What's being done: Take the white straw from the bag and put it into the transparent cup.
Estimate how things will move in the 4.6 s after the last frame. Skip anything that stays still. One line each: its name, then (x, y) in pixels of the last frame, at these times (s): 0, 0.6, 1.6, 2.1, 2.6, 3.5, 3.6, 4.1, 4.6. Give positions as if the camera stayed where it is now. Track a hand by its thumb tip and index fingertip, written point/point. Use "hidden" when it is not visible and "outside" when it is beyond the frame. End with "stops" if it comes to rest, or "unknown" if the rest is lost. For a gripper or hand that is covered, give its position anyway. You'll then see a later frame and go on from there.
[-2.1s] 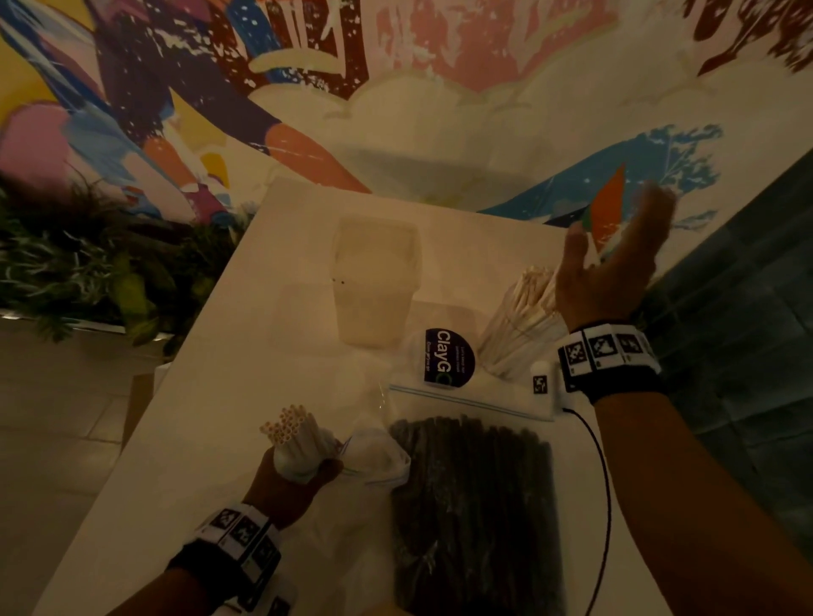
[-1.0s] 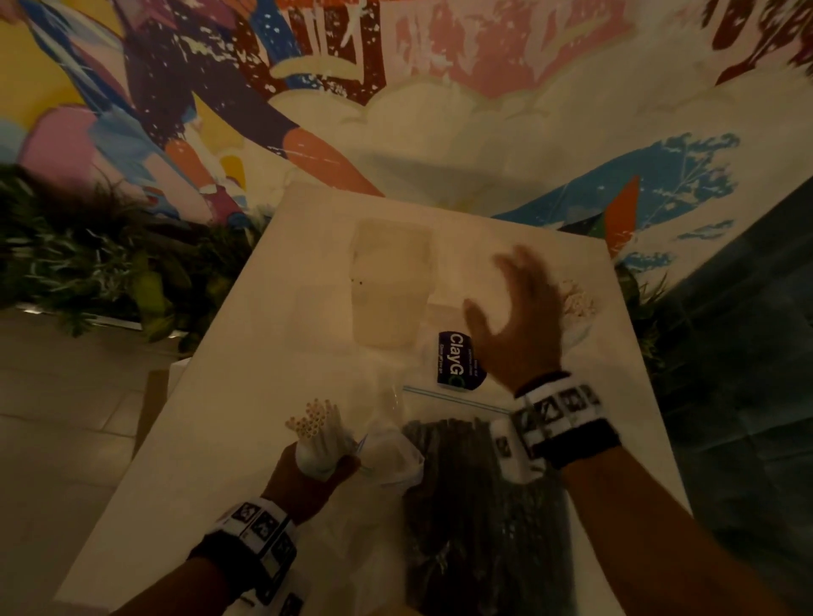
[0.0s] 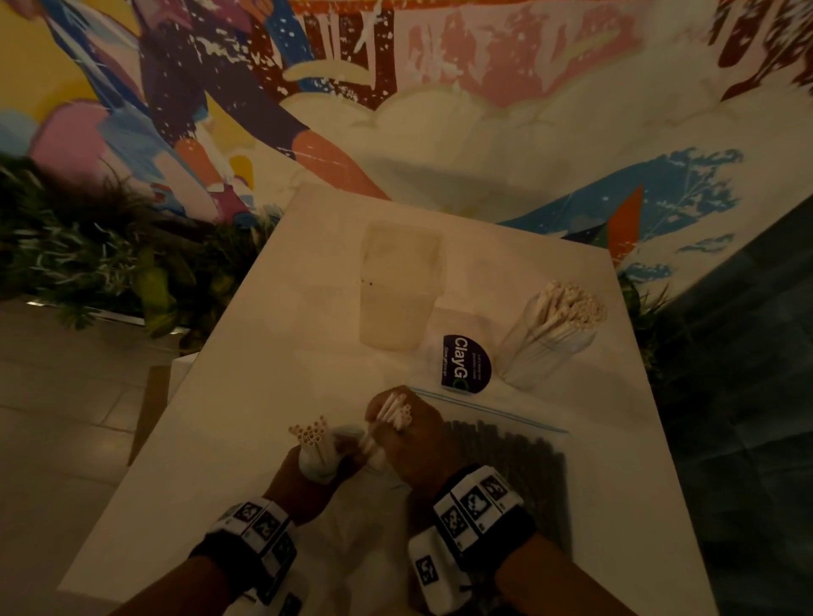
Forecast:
clear zip bag for white straws: (348, 489) (353, 485) (363, 474) stops
bunch of white straws: (386, 422) (408, 419) (652, 267) (640, 275) (641, 269) (560, 297) hidden hidden hidden
left hand: (362, 472)/(358, 445) (358, 455)/(361, 440) (360, 456)/(360, 440) stops
right hand: (374, 422)/(368, 418) (400, 427)/(396, 431) (592, 261)/(635, 254) (597, 265)/(626, 261) (594, 257)/(628, 254) (601, 228)/(631, 195) (557, 252)/(569, 231) (559, 270)/(553, 252) (552, 294)/(555, 272)

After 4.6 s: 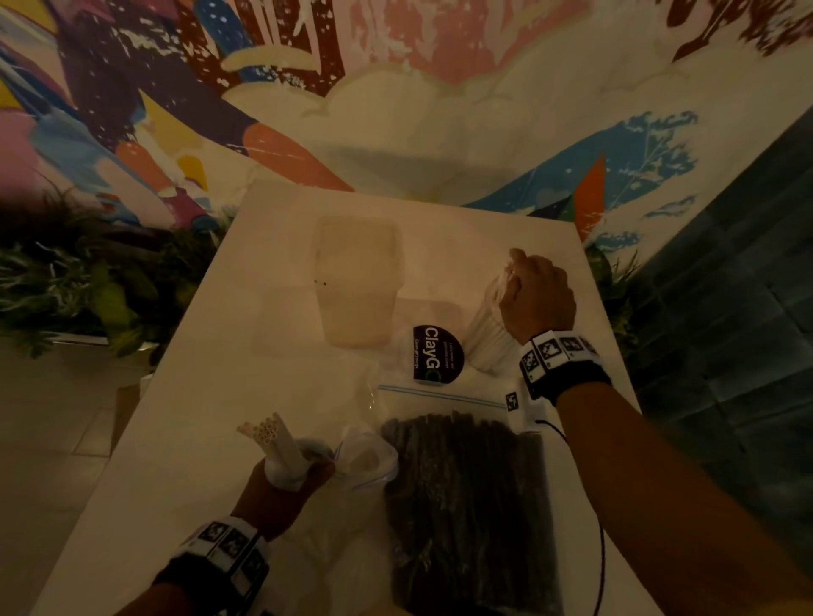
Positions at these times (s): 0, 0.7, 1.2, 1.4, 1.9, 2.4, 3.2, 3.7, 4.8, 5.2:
clear zip bag for white straws: (335, 483) (335, 500) (332, 509) (332, 511) (330, 509) (339, 492) (337, 485) (337, 485) (337, 486) (337, 492)
bunch of white straws: hidden hidden (320, 437) (349, 422) (364, 429) (409, 431) (588, 236) (554, 253) hidden hidden
left hand: (332, 470)/(337, 451) (334, 470)/(334, 448) (317, 491)/(312, 462) (327, 472)/(336, 459) (322, 472)/(327, 463) (320, 469)/(330, 459) (321, 467)/(329, 456) (321, 468)/(328, 461) (327, 470)/(336, 456) (324, 467)/(330, 467)
right hand: (512, 276)/(516, 253) (347, 411)/(350, 364) (315, 447)/(313, 443) (341, 406)/(343, 408) (362, 442)/(355, 444) (377, 414)/(382, 430) (610, 174)/(574, 200) (554, 202)/(520, 253) (494, 268)/(500, 264) (364, 367)/(373, 316)

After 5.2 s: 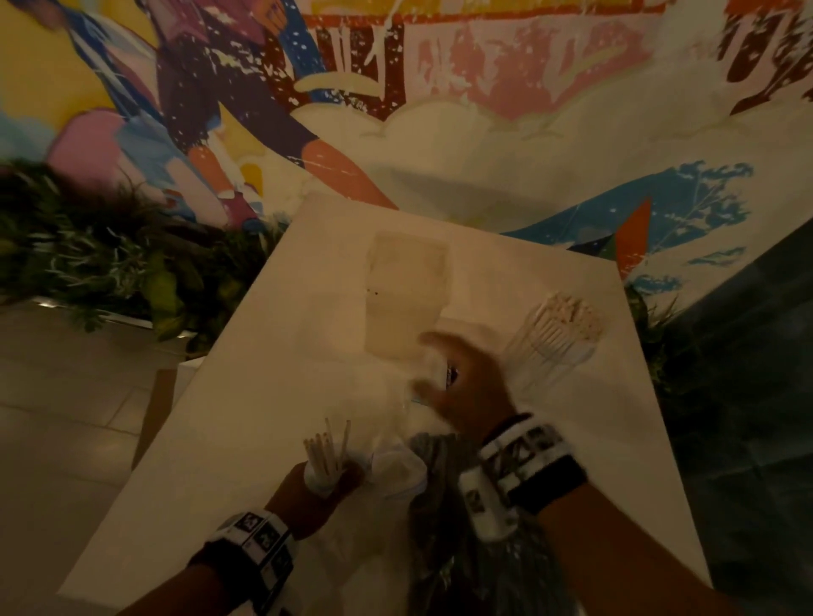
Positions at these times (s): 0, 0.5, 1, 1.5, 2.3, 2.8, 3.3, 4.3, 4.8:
clear zip bag for white straws: (366, 495) (351, 502) (334, 509) (320, 509) (311, 420) (303, 437) (349, 366) stops
bunch of white straws: (325, 456) (344, 435) (398, 428) (366, 419) (397, 483) (427, 520) (498, 530) (409, 532) (708, 345)
right hand: (409, 376)/(421, 329) (325, 437)/(318, 447) (376, 426)/(368, 438) (309, 430)/(335, 430) (351, 454)/(359, 462) (375, 485)/(386, 500) (451, 459)/(463, 510) (387, 512)/(403, 517) (717, 283)/(692, 333)

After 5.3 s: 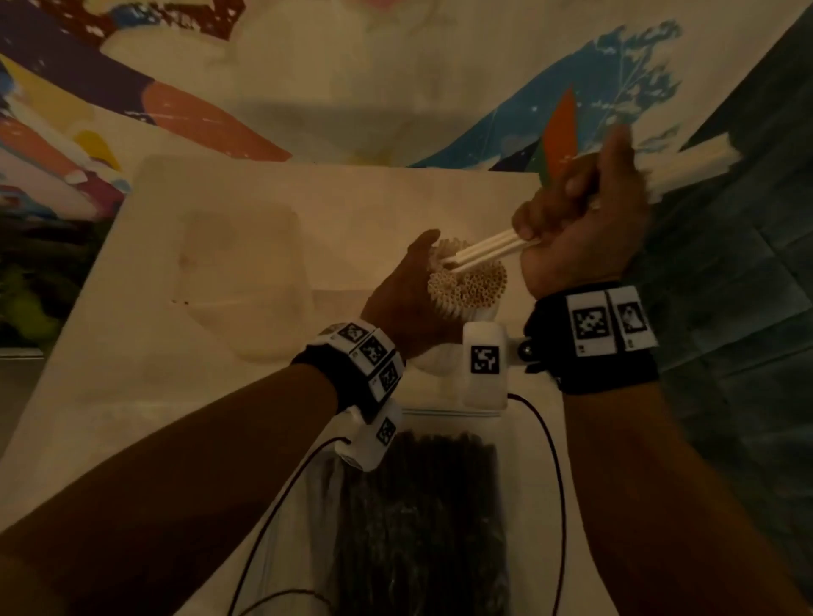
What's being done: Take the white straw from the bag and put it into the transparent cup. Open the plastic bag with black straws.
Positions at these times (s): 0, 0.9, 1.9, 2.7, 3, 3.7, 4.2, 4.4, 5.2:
bunch of white straws: (591, 207) (561, 178) hidden hidden hidden hidden hidden hidden hidden
zip bag of black straws: (422, 521) (422, 521) (422, 521) (422, 521) (422, 521) (419, 536) (450, 566) outside outside
left hand: (470, 326)/(436, 235) (479, 331)/(438, 239) (490, 323)/(444, 240) (482, 336)/(449, 261) (481, 335)/(445, 248) (399, 413)/(391, 419) outside/(451, 610) outside (27, 606)/outside
right hand: (608, 135)/(575, 191) (522, 134)/(503, 171) (422, 254)/(449, 204) (421, 254)/(436, 256) (425, 253)/(441, 226) (472, 383)/(470, 403) (499, 511)/(482, 538) (316, 602)/outside outside/(9, 537)

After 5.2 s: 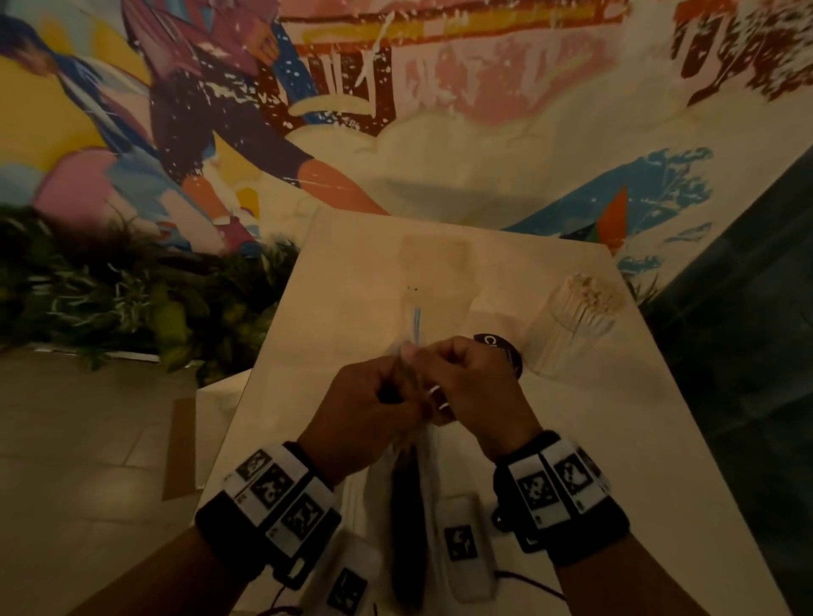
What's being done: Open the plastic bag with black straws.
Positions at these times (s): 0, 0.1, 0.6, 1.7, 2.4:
zip bag of black straws: (406, 476) (409, 477) (441, 444) (448, 433) (425, 422)
left hand: (425, 405)/(410, 407) (427, 401)/(415, 385) (439, 324)/(438, 329) (480, 321)/(466, 351) (451, 344)/(422, 374)
right hand: (405, 346)/(416, 368) (418, 351)/(418, 369) (432, 346)/(435, 351) (464, 328)/(436, 335) (425, 365)/(429, 389)

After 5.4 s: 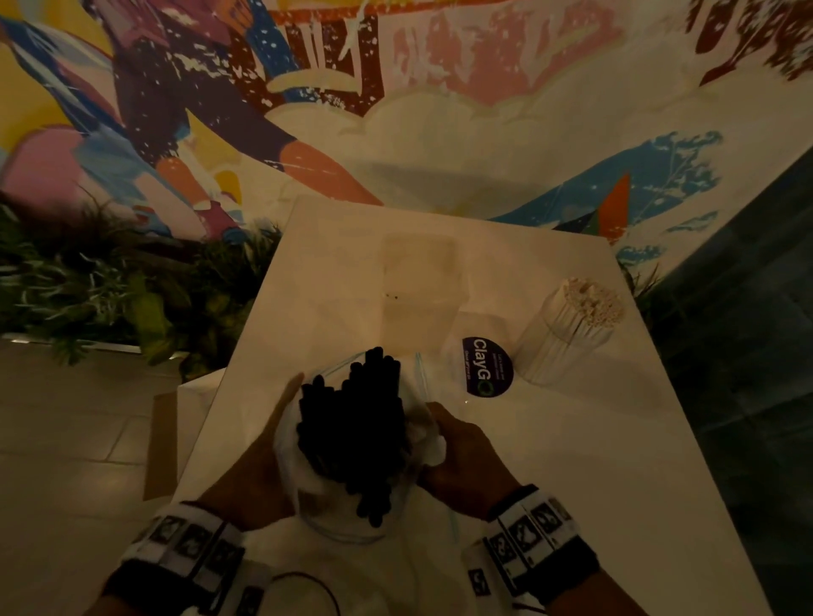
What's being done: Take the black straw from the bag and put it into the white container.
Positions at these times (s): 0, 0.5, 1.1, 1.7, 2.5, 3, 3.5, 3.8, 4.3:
zip bag of black straws: (358, 451) (377, 454) (371, 433) stops
bunch of black straws: hidden hidden hidden (427, 419) (454, 406) (553, 349) (494, 226) (464, 265) (447, 290)
left hand: (344, 528)/(337, 393) (378, 505)/(369, 393) (336, 440)/(331, 398) (331, 436)/(323, 391) (324, 437)/(314, 397) (323, 441)/(315, 397) (320, 456)/(312, 414) (322, 447)/(313, 410) (320, 445)/(310, 406)
right hand: (401, 461)/(401, 412) (405, 463)/(416, 405) (386, 448)/(417, 341) (388, 427)/(410, 402) (417, 389)/(445, 405) (536, 267)/(532, 305) (517, 160)/(513, 195) (455, 205)/(454, 243) (424, 276)/(474, 241)

